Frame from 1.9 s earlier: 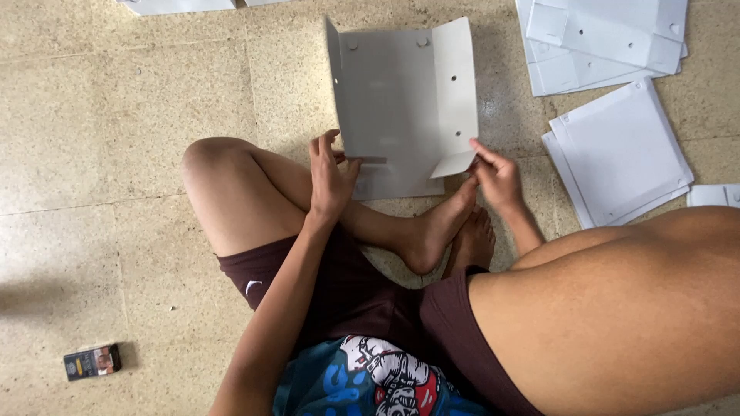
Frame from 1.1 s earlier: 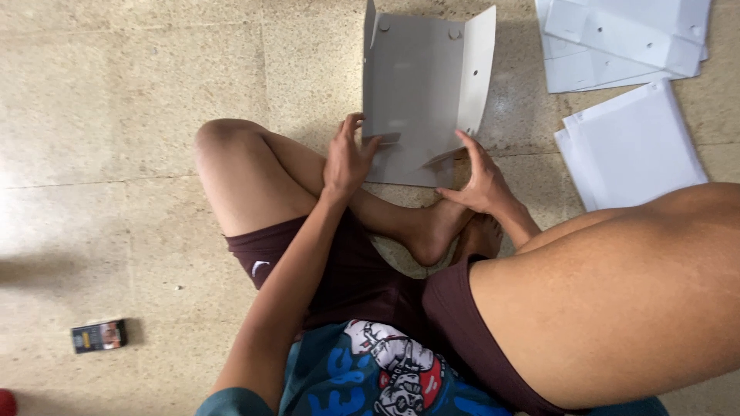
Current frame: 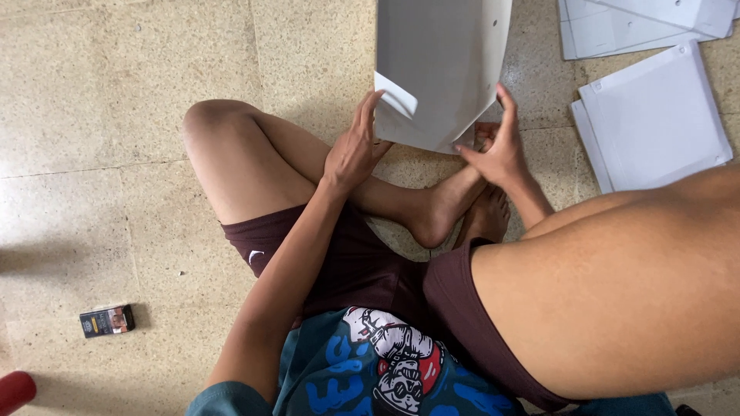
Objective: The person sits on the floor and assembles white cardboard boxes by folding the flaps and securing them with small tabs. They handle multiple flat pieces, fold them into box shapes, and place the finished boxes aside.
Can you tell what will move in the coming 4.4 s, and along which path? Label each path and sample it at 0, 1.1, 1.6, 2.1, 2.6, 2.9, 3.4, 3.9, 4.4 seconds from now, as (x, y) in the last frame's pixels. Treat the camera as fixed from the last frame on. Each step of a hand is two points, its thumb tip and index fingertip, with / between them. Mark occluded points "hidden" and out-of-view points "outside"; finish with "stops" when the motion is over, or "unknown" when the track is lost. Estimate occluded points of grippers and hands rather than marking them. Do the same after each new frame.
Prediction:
white cardboard box: (435, 64) (435, 43) (418, 51) (420, 46) (399, 52) (394, 90) (377, 74) stops
left hand: (389, 141)/(379, 91) (374, 94)/(369, 92) (380, 112)/(402, 94) (394, 162)/(390, 128) (399, 136)/(406, 106) (434, 162)/(454, 131) (432, 154)/(432, 110) (426, 139)/(424, 129) (422, 138)/(423, 128)
right hand: (456, 147)/(507, 86) (465, 117)/(467, 114) (462, 126)/(478, 74) (465, 131)/(506, 62) (474, 101)/(488, 65) (469, 95)/(475, 64) (432, 130)/(430, 125) (430, 141)/(436, 120) (433, 137)/(438, 121)

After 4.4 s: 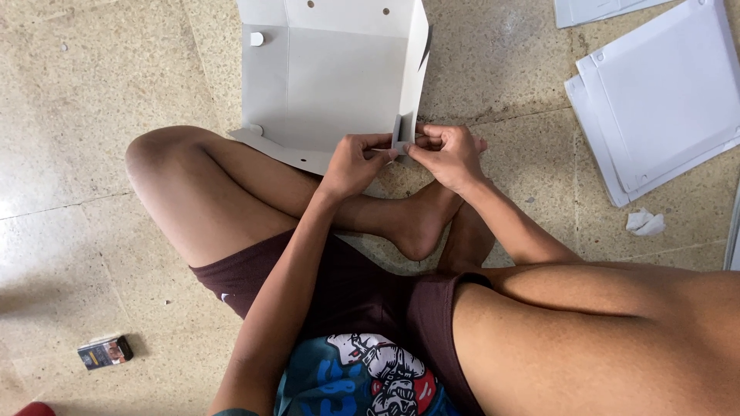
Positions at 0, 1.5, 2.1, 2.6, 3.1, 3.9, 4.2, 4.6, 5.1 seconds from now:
white cardboard box: (333, 81) (342, 104) (345, 98) (341, 105) (340, 109) (350, 112) (348, 116) (358, 85) (370, 58)
left hand: (396, 151)/(398, 136) (449, 53)/(427, 47) (417, 118)/(432, 88) (421, 100)/(429, 95) (427, 101)/(431, 96) (442, 113)/(428, 90) (433, 107)/(434, 96) (416, 142)/(437, 128) (368, 138)/(287, 63)
right hand: (410, 147)/(414, 125) (426, 120)/(426, 120) (445, 103)/(439, 112) (430, 110)/(427, 112) (433, 111)/(439, 105) (449, 108)/(448, 102) (442, 126)/(437, 97) (437, 131)/(445, 96) (408, 142)/(455, 86)

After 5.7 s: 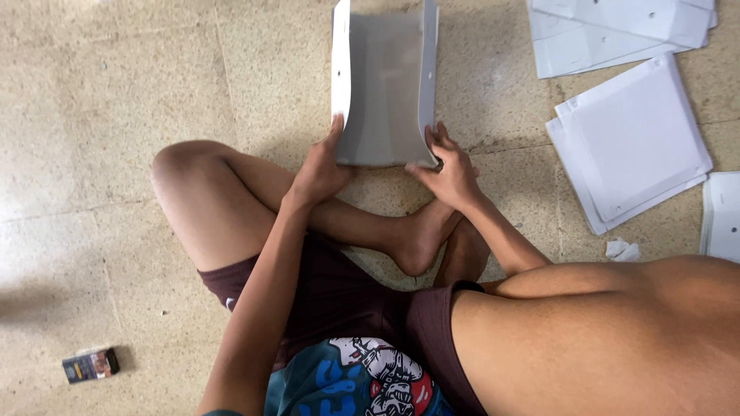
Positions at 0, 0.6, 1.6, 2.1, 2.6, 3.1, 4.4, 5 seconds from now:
white cardboard box: (385, 90) (384, 125) (396, 186) (397, 203) (399, 222) (386, 137) (340, 109) (340, 110)
left hand: (356, 170)/(340, 115) (314, 119)/(310, 74) (333, 116)/(321, 87) (348, 122)/(354, 137) (347, 116)/(361, 151) (431, 179)/(428, 125) (403, 168)/(392, 135) (390, 159)/(396, 150)
right hand: (405, 167)/(425, 127) (456, 117)/(468, 78) (456, 113)/(449, 112) (454, 112)/(432, 117) (448, 133)/(433, 162) (463, 107)/(452, 119) (396, 159)/(397, 140) (413, 155)/(409, 140)

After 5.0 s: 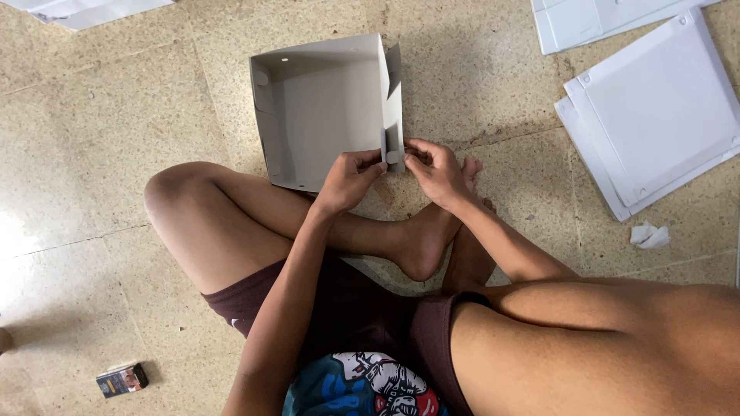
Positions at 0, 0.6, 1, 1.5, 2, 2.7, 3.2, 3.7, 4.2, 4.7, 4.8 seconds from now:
white cardboard box: (326, 116) (328, 116) (327, 116) (326, 112) (326, 110) (336, 121) (340, 131) stops
left hand: (383, 163)/(390, 151) (383, 163)/(389, 151) (383, 163)/(391, 150) (382, 160)/(390, 150) (400, 168)/(395, 149) (391, 175)/(395, 171) (409, 113)/(413, 99) (404, 128)/(410, 114) (399, 124)/(409, 116) (399, 128)/(409, 124) (397, 128)/(408, 126)
right hand: (409, 155)/(404, 138) (397, 160)/(397, 143) (398, 163)/(404, 145) (394, 163)/(399, 145) (394, 167)/(400, 145) (402, 151)/(400, 143) (410, 148)/(417, 117) (426, 127)/(420, 130) (420, 124)/(417, 124) (421, 126)/(413, 133) (417, 124)/(409, 132)

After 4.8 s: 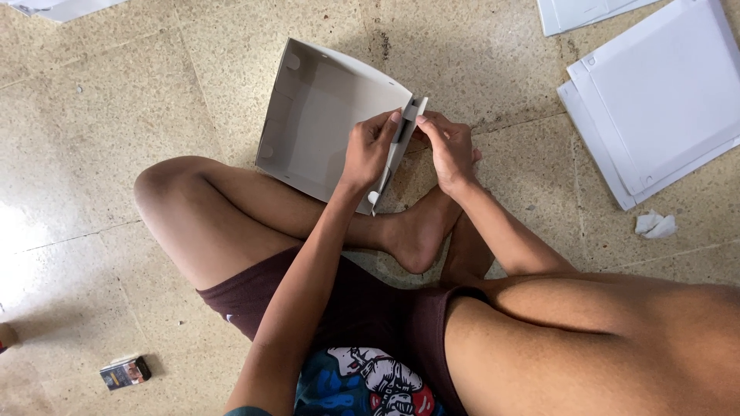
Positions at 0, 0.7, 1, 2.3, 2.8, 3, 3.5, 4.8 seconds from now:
white cardboard box: (331, 124) (334, 127) (342, 118) (372, 74) (376, 67) (374, 65) (365, 46) (310, 67)
left hand: (391, 116)/(403, 113) (399, 117)/(409, 102) (421, 137)/(422, 138) (333, 158)/(321, 113) (340, 142)/(329, 106) (322, 138)/(291, 99) (318, 132)/(298, 107) (265, 131)/(271, 129)
right hand: (411, 111)/(403, 119) (417, 136)/(405, 117) (418, 139)/(439, 102) (404, 151)/(422, 111) (409, 136)/(415, 110) (401, 154)/(415, 114) (429, 149)/(456, 90) (417, 153)/(430, 103)

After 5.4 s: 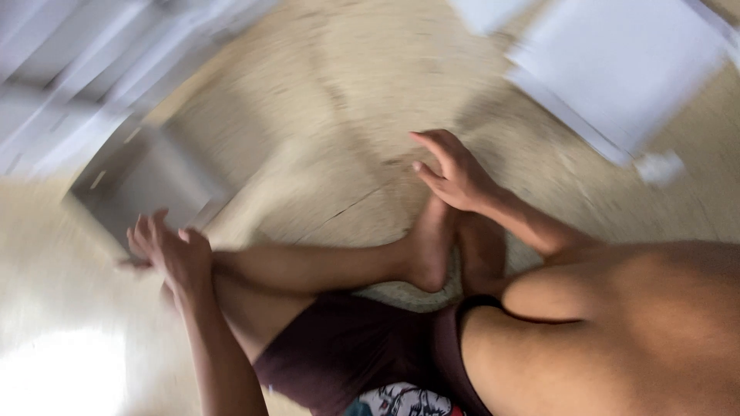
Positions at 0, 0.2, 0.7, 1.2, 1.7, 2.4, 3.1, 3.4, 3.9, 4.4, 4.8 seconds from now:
white cardboard box: (148, 187) (122, 211) stops
flat white cardboard lid sheet: (619, 64) (619, 64) (619, 64) (615, 17) (634, 7) outside outside (412, 93) (302, 187) (294, 180) (292, 179)
left hand: (184, 239)/(167, 213) (299, 193)/(298, 169) (508, 99)/(541, 64) (511, 94)/(510, 93) (523, 95)/(525, 97) (511, 139)/(532, 105) (488, 104)/(467, 80) (343, 146)/(329, 140) (276, 230)/(276, 221) (274, 221)/(272, 219) (287, 230)/(286, 225)
right hand: (416, 164)/(411, 135) (491, 146)/(491, 118) (521, 121)/(555, 76) (544, 105)/(545, 101) (555, 109)/(555, 103) (593, 92)/(597, 83) outside (501, 84)/(494, 96) (390, 156)/(396, 156) (406, 147)/(413, 122) (406, 140)/(405, 129)

